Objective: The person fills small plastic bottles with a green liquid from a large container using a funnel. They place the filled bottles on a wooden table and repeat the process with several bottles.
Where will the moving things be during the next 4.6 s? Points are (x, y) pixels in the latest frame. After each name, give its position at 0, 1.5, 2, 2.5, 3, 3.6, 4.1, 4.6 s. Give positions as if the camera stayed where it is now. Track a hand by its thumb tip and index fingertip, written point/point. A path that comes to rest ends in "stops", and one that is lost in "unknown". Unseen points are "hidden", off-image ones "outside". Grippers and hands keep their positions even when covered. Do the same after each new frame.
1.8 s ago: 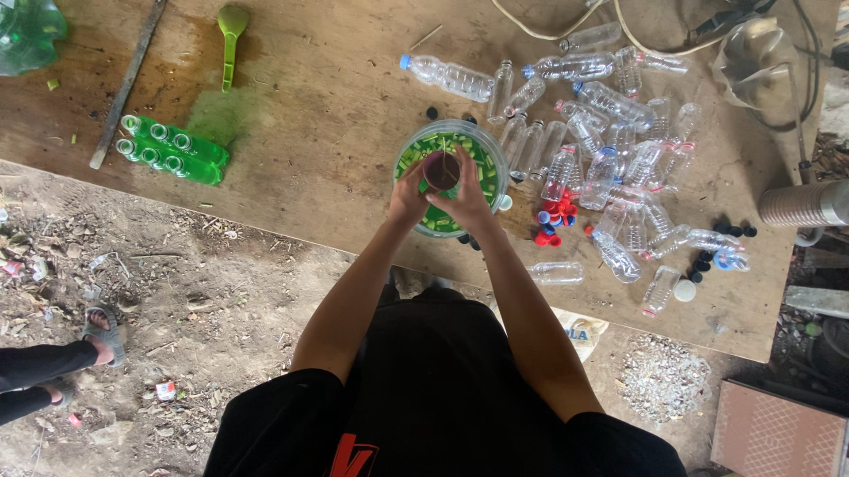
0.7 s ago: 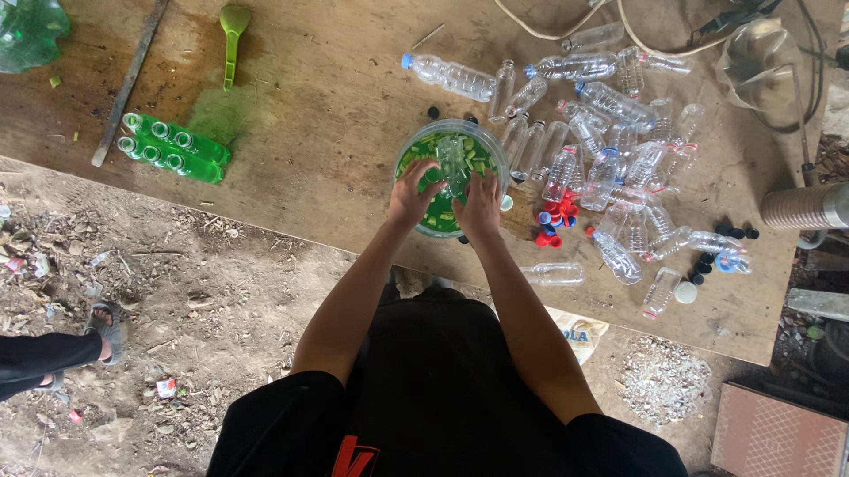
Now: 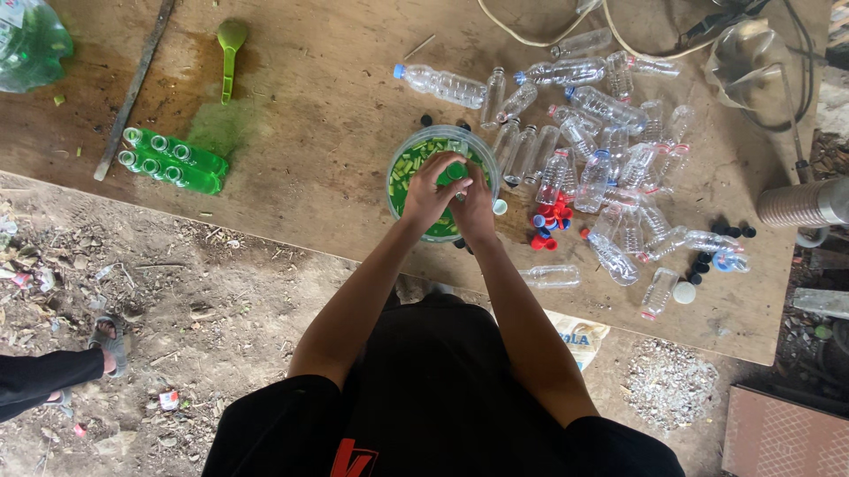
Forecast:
small bottle of green liquid: (451, 175) (431, 148) (298, 147) (213, 164) (214, 169) (224, 176) stops
left hand: (468, 180)/(462, 157) (425, 165)/(415, 135) (285, 167)/(266, 136) (196, 183)/(174, 159) (199, 180)/(174, 167) (219, 179)/(199, 178) (218, 182)/(205, 182) (232, 188)/(218, 194)
right hand: (450, 192)/(462, 160) (430, 166)/(438, 133) (291, 165)/(288, 134) (206, 182)/(193, 151) (220, 181)/(196, 155) (228, 177)/(207, 163) (229, 182)/(210, 165) (226, 185)/(213, 157)

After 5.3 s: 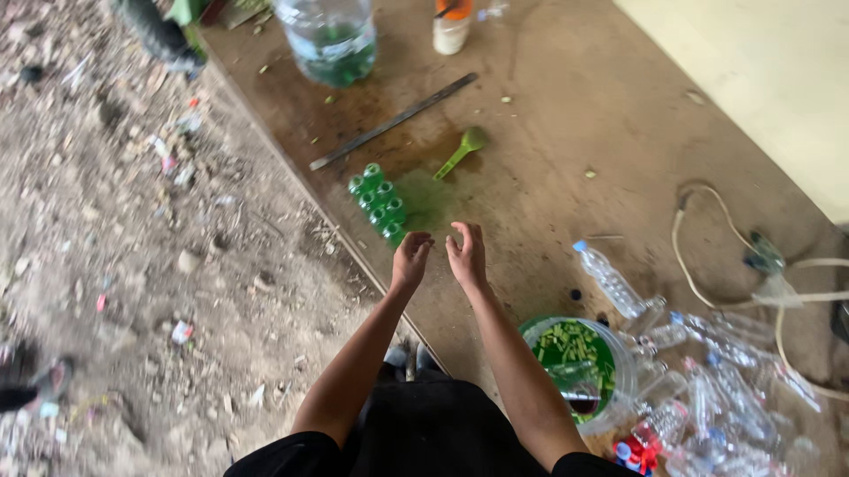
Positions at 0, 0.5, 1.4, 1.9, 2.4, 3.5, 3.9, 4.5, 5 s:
small clear plastic bottle: (647, 380) (647, 380) (647, 380) (647, 380) (647, 380) (647, 380) (660, 358) (753, 446) (725, 464)
left hand: (426, 242)/(427, 235) (504, 269)/(510, 259) (652, 462)/(667, 459) outside (685, 440)/(681, 424) (651, 383)/(639, 360) (659, 385)/(657, 360) (722, 433)/(719, 412) (708, 454)/(719, 421)
right hand: (448, 236)/(454, 222) (527, 280)/(540, 271) outside outside (691, 462)/(711, 464) (650, 393)/(667, 386) (666, 397)/(681, 392) (719, 461)/(746, 442) (684, 438)/(716, 435)

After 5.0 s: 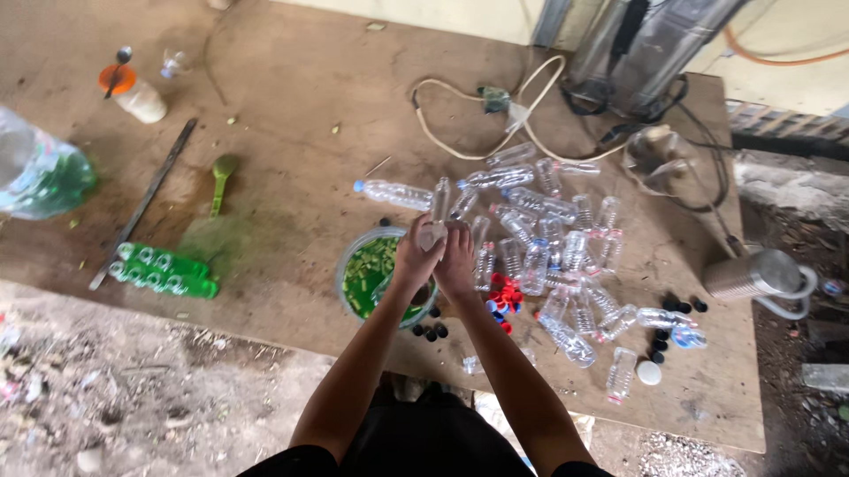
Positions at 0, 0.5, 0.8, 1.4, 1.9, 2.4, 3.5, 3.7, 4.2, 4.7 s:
purple funnel: hidden hidden hidden hidden hidden (401, 274) (399, 220) (395, 221) (376, 225) (375, 224)
small clear plastic bottle: (430, 236) (352, 228) (345, 231) (350, 235) (348, 233) (369, 229) (372, 246) (370, 245) (364, 244) (362, 242)
left hand: (444, 241)/(430, 213) (361, 239)/(349, 214) (354, 242)/(345, 218) (357, 242)/(346, 217) (357, 237)/(346, 219) (352, 231)/(345, 221) (358, 260)/(361, 232) (360, 260)/(359, 231) (362, 259)/(357, 228) (360, 254)/(355, 225)
right hand: (433, 246)/(445, 224) (354, 246)/(361, 215) (392, 248)/(405, 231) (386, 267)/(409, 256) (406, 277)/(418, 269) (410, 265)/(413, 261) (400, 215)/(394, 213) (394, 215)/(388, 218) (386, 223)/(388, 220) (395, 228)/(388, 221)

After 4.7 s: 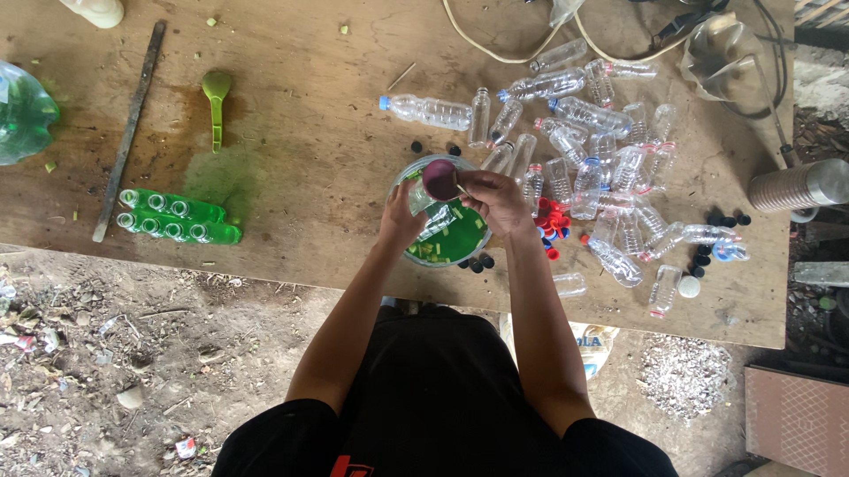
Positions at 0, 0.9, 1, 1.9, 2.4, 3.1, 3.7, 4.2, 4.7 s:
purple funnel: (442, 180) (425, 179) (424, 179) (419, 188) (407, 187) (401, 197) (402, 167) (415, 182) (416, 190)
small clear plastic bottle: (421, 197) (413, 200) (412, 201) hidden hidden hidden (406, 197) (409, 205) (409, 211)
clear plastic cup: (436, 221) (436, 221) (436, 221) (439, 215) (435, 217) (431, 221) (439, 212) (455, 206) (469, 189)
right hand: (470, 187)/(460, 178) (477, 194)/(465, 191) (473, 199)/(463, 197) (427, 214)/(450, 223) (428, 225)/(445, 212) (429, 236)/(441, 210) (436, 219)/(445, 204) (457, 201)/(457, 195) (470, 183)/(469, 173)

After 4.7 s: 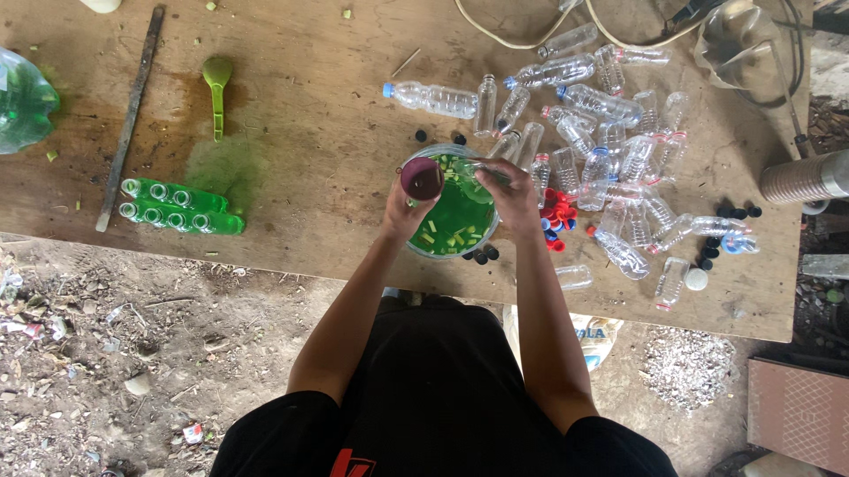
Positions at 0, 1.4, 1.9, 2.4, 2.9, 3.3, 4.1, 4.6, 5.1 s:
clear plastic cup: (476, 179) (450, 179) stops
right hand: (477, 172)/(476, 162) (458, 177)/(460, 170) (459, 174)/(464, 170) (462, 171)/(467, 165) (464, 170)/(468, 165) (464, 169)/(468, 163) (466, 166)/(468, 166) stops

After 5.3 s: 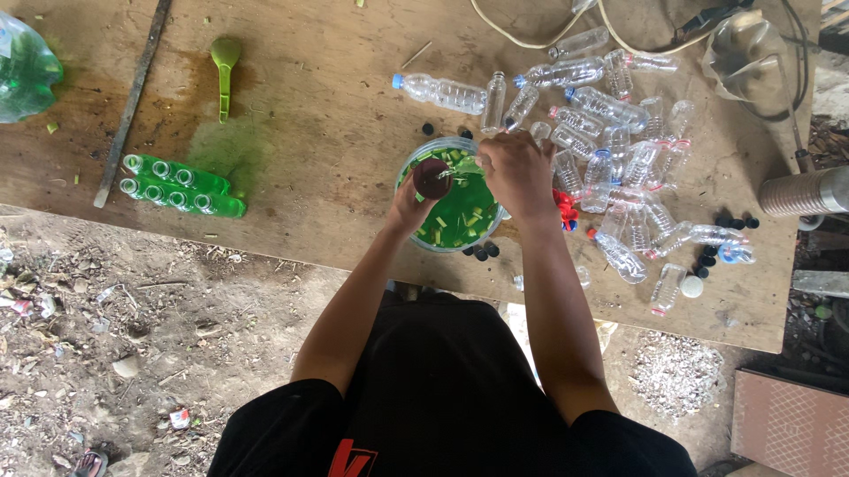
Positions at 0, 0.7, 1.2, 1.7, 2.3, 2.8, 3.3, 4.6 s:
clear plastic cup: (467, 167) (466, 166) (465, 165) (463, 165) (462, 165) (470, 165) (459, 193) (453, 209)
right hand: (485, 154)/(483, 160) (489, 156)/(483, 160) (484, 151)/(480, 154) (486, 154)/(480, 156) (481, 156)/(476, 163) (472, 173)/(479, 159) (450, 195)/(465, 187) (440, 210)/(461, 197)

